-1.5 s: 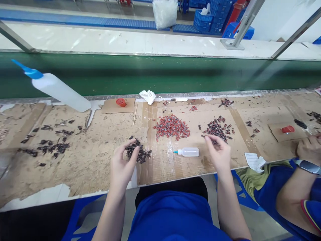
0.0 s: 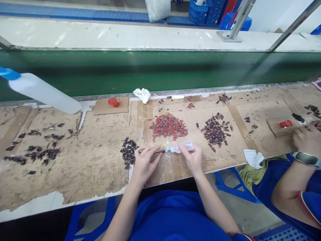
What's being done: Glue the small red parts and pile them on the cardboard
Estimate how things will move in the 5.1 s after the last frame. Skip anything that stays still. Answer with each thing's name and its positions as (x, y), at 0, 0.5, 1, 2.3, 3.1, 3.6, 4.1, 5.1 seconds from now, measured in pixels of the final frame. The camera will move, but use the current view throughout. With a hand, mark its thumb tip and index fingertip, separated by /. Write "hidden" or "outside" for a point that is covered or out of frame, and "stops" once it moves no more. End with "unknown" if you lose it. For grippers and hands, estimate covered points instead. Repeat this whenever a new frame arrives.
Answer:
small glue bottle with blue tip: (183, 147) (180, 147) (179, 147) (169, 159) stops
small black plastic part: (163, 151) (163, 151) (163, 151) (173, 159) (156, 150) (158, 151) (159, 153) (166, 154)
small red part: hidden hidden hidden (176, 137) (160, 148) (160, 150) (160, 152) (167, 154)
left hand: (161, 153)/(162, 148) (161, 153)/(161, 149) (160, 153)/(161, 149) (167, 161)/(173, 156) (153, 154)/(155, 150) (157, 155)/(158, 151) (160, 157)/(158, 154) (168, 157)/(166, 154)
right hand: (179, 145)/(179, 148) (176, 145)/(176, 148) (176, 145)/(176, 149) (177, 134)/(174, 136) (160, 148)/(158, 148) (159, 150)/(157, 151) (160, 154)/(158, 155) (168, 155)/(164, 154)

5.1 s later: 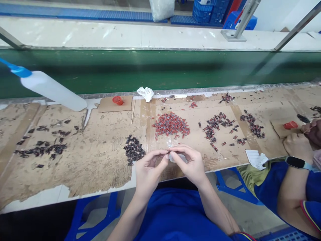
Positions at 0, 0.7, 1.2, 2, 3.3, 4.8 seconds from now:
small glue bottle with blue tip: (173, 158) (177, 158) (190, 151) (181, 152) (174, 151) (163, 163)
small black plastic part: hidden hidden (163, 155) (164, 154) (151, 150) (173, 149)
left hand: (170, 155)/(169, 152) (147, 154)/(148, 156) (159, 153)/(162, 154) (160, 152)/(163, 155) (150, 151)/(152, 152) (174, 154)/(174, 150)
right hand: (171, 153)/(167, 152) (175, 164)/(176, 153) (185, 151)/(187, 149) (175, 152)/(176, 154) (171, 153)/(174, 147) (176, 151)/(173, 152)

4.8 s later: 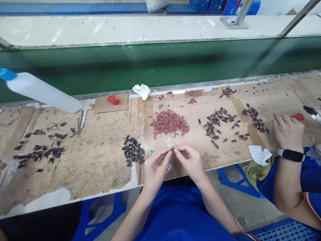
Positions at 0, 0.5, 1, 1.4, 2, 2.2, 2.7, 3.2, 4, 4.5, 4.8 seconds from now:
small glue bottle with blue tip: (165, 163) (165, 163) (165, 163) (172, 155) (190, 151) (195, 149) (197, 147) (181, 145) (180, 143) (185, 141) (180, 146)
small black plastic part: (172, 149) (183, 148) hidden hidden hidden hidden hidden hidden hidden hidden hidden
small red part: (174, 148) (185, 147) hidden hidden hidden hidden hidden hidden hidden hidden hidden
left hand: (173, 153)/(173, 150) (180, 155)/(170, 140) (134, 145)/(141, 144) (138, 142)/(139, 146) (152, 145)/(155, 142) (147, 144)/(150, 143) (162, 148)/(163, 149) (161, 149)/(161, 143) (161, 149)/(162, 147) (160, 148)/(164, 147) (156, 147)/(159, 148)
right hand: (175, 151)/(172, 151) (190, 147)/(189, 147) (156, 169)/(164, 152) (167, 160)/(169, 152) (188, 150)/(185, 147) (193, 148)/(192, 145) (194, 144)/(193, 146) (177, 143)/(178, 145) (178, 143)/(178, 145) (184, 142)/(184, 143) (178, 150)/(183, 146)

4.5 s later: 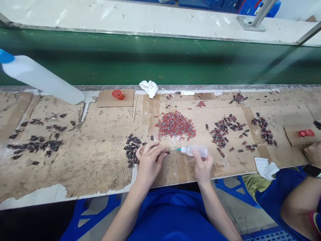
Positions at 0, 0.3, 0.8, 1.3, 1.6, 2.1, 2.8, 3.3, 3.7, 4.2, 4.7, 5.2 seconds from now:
small glue bottle with blue tip: (195, 151) (188, 156) (168, 187) (168, 187) (168, 187) (168, 187) (168, 187) (168, 187) (167, 174) (205, 168) (196, 165) (190, 161)
small black plastic part: (168, 153) (165, 152) (168, 155) (168, 151) (171, 152) (172, 153) (178, 156) hidden hidden hidden hidden hidden
small red part: hidden hidden (183, 137) (172, 152) (173, 152) (174, 153) (179, 155) hidden hidden hidden hidden hidden
left hand: (164, 151)/(168, 150) (160, 150)/(163, 151) (165, 158)/(167, 154) (164, 155)/(169, 150) (167, 155)/(172, 151) (170, 157)/(173, 151) (177, 159)/(177, 153) (148, 146)/(155, 145) (148, 145)/(156, 144) (165, 159)/(172, 159) (167, 160)/(168, 157) (167, 159)/(168, 158)
right hand: (190, 148)/(190, 149) (183, 156)/(189, 152) (184, 135)/(182, 137) (173, 153)/(170, 154) (174, 154)/(171, 156) (174, 155)/(172, 156) (178, 158)/(177, 157) (194, 159)/(200, 149) (163, 174)/(165, 166) (200, 160)/(200, 157) (189, 160)/(187, 160) (183, 158)/(182, 160)

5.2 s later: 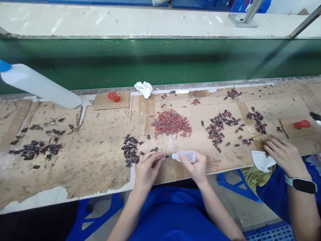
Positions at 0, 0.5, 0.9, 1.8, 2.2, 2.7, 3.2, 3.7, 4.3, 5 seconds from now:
small glue bottle with blue tip: (185, 157) (187, 156) (186, 156) (169, 162) (169, 162) (169, 162) (169, 162) (169, 162) (167, 161) (196, 151)
small black plastic part: (167, 156) (167, 156) (167, 156) (153, 154) (157, 152) (176, 151) (176, 151) (175, 151) hidden hidden
small red part: hidden hidden hidden hidden (169, 144) (180, 149) (177, 150) (177, 151) hidden hidden
left hand: (164, 157)/(165, 156) (164, 157)/(165, 157) (164, 157)/(165, 157) (150, 157)/(155, 152) (154, 156)/(157, 152) (172, 154)/(176, 151) (173, 154)/(177, 151) (176, 154)/(175, 149) (149, 151)/(153, 147) (164, 154)/(167, 154)
right hand: (179, 154)/(179, 157) (182, 154)/(181, 156) (181, 154)/(179, 156) (175, 136)/(176, 137) (170, 144)/(171, 145) (178, 152)/(178, 149) (177, 151)/(174, 151) (178, 151)/(174, 151) (165, 164)/(167, 156) (193, 150)/(192, 152)

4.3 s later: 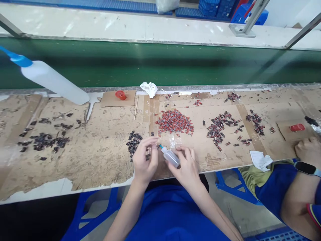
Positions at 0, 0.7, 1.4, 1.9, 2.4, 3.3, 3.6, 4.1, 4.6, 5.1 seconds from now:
small glue bottle with blue tip: (171, 157) (198, 148) (187, 149) (187, 148) (188, 148) (192, 146) (177, 150) (170, 146) stops
small black plastic part: hidden (169, 152) (169, 152) (169, 152) (169, 152) (169, 151) (161, 150) (160, 150) (166, 150) (170, 152)
small red part: hidden hidden hidden hidden hidden hidden hidden (177, 135) (172, 149) (172, 150)
left hand: (155, 146)/(159, 142) (167, 151)/(170, 152) (166, 151)/(167, 150) (165, 150)/(167, 152) (166, 150)/(167, 152) (165, 150)/(169, 151) (156, 150)/(159, 150) (157, 153)/(159, 150) (162, 154)/(164, 149) (168, 154)/(168, 151)
right hand: (168, 160)/(170, 153) (195, 146)/(194, 149) (182, 147)/(183, 150) (183, 147)/(184, 152) (184, 147)/(185, 150) (189, 145)/(189, 145) (173, 152)/(176, 146) (178, 134)/(176, 135) (173, 148)/(170, 145) (172, 150)/(170, 153)

